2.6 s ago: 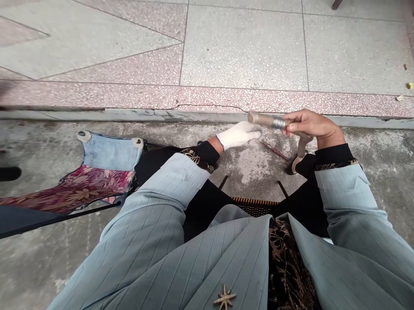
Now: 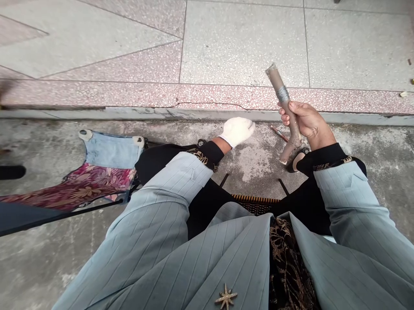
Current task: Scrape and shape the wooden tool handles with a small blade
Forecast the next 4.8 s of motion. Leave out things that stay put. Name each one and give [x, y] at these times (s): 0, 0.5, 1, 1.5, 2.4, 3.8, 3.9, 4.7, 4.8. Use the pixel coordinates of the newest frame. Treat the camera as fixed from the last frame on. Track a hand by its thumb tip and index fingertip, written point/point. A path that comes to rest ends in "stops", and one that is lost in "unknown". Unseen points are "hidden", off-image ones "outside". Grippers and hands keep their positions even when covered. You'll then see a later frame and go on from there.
bent wooden handle with wire wrap: [289, 109] [292, 106] [290, 112] [286, 117] [279, 122] [292, 114] [290, 112] [283, 150] [286, 145]
left hand: [253, 123]/[247, 133] [259, 126]/[261, 125] [262, 136]/[262, 139] [259, 129]/[253, 132] [260, 130]/[257, 136] [261, 132]/[260, 136] [261, 135]/[261, 139] [260, 141]/[259, 144] [261, 140]/[260, 143]
right hand: [289, 102]/[283, 107] [293, 102]/[284, 104] [286, 102]/[285, 108] [279, 111]/[280, 115] [277, 121]/[274, 124] [289, 116]/[285, 118] [282, 107]/[287, 112] [282, 158]/[277, 157] [285, 152]/[274, 152]

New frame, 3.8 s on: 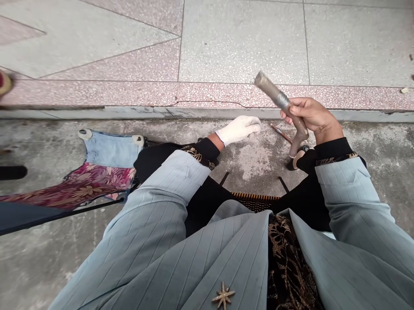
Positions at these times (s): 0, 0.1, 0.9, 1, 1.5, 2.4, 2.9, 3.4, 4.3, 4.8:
bent wooden handle with wire wrap: [290, 111] [288, 109] [283, 148] [285, 142] [296, 105] [283, 119] [284, 120] [288, 125] [284, 124] [286, 119]
left hand: [259, 129]/[259, 134] [260, 133]/[260, 137] [259, 139]/[258, 142] [260, 138]/[259, 141] [265, 133]/[265, 138] [262, 132]/[261, 138] [264, 143]/[262, 147] [265, 132]/[262, 136] [265, 149]/[260, 149] [259, 130]/[259, 134]
right hand: [287, 113]/[284, 115] [281, 104]/[286, 109] [281, 156]/[276, 155] [284, 150]/[273, 150] [287, 98]/[290, 103] [276, 120]/[276, 121] [279, 124]/[278, 122] [285, 132]/[276, 129] [281, 126]/[283, 125] unknown

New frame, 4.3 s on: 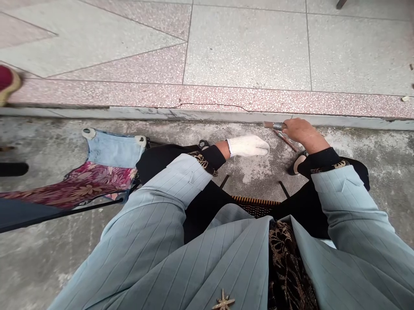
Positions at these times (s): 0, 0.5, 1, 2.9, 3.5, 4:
bent wooden handle with wire wrap: [287, 128] [288, 124] [289, 118] [284, 150] [288, 118] [290, 152]
left hand: [267, 153]/[262, 153] [262, 134]/[261, 138] [264, 143]/[262, 147] [256, 124]/[256, 126] [263, 137]/[262, 138] [260, 140]/[259, 142]

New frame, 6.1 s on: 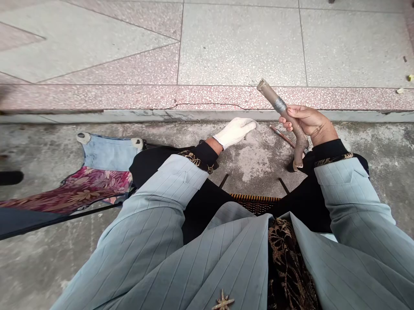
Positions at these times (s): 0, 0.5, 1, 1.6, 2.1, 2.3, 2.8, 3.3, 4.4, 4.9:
bent wooden handle with wire wrap: [289, 117] [283, 120] [287, 130] [287, 110] [280, 129] [280, 113] [284, 134] [280, 129] [277, 127] [283, 154]
left hand: [256, 124]/[259, 131] [263, 138]/[256, 140] [262, 134]/[261, 141] [252, 126]/[255, 127] [250, 127]/[244, 132] [250, 131]/[244, 135] [245, 137]/[248, 137] [259, 134]/[258, 137] [260, 139]/[257, 146] [263, 148]/[259, 152]
right hand: [286, 112]/[283, 113] [277, 124]/[276, 122] [283, 134]/[271, 130] [284, 105]/[281, 105] [280, 129]/[265, 126] [278, 105]/[274, 108] [281, 137]/[279, 136] [277, 132]/[266, 127] [273, 129]/[270, 124] [280, 161]/[273, 160]

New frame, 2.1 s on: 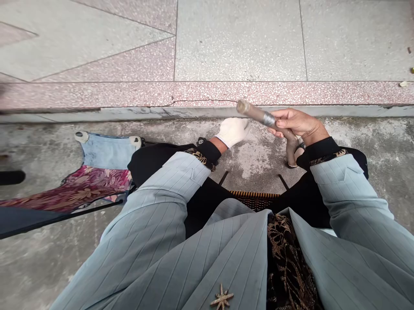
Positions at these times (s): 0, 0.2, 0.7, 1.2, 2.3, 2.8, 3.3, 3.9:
bent wooden handle with wire wrap: [278, 125] [278, 108] [283, 130] [278, 125] [276, 123] [282, 150] [289, 111] [288, 146]
left hand: [249, 123]/[242, 128] [248, 127]/[242, 131] [243, 133]/[247, 133] [257, 130]/[257, 134] [259, 135]/[255, 142] [262, 144]/[258, 149] [263, 132]/[260, 139] [256, 134]/[255, 136]
right hand: [278, 124]/[263, 122] [276, 100]/[272, 103] [280, 133]/[278, 132] [275, 128]/[264, 123] [272, 125]/[269, 120] [279, 158]/[272, 157] [284, 107]/[273, 102] [280, 142]/[280, 139]

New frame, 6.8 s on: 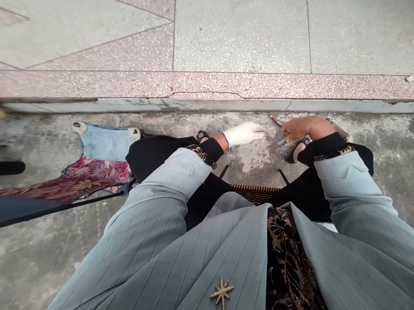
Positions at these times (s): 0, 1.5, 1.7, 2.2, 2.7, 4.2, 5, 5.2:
bent wooden handle with wire wrap: hidden [278, 114] [283, 109] [276, 115] [282, 112] [285, 128] [282, 118] [282, 109]
left hand: [264, 136]/[262, 141] [259, 128]/[252, 132] [257, 123]/[252, 127] [246, 126]/[246, 126] [263, 129]/[265, 132] [255, 127]/[256, 126] [259, 125]/[259, 127] [257, 123]/[260, 127]

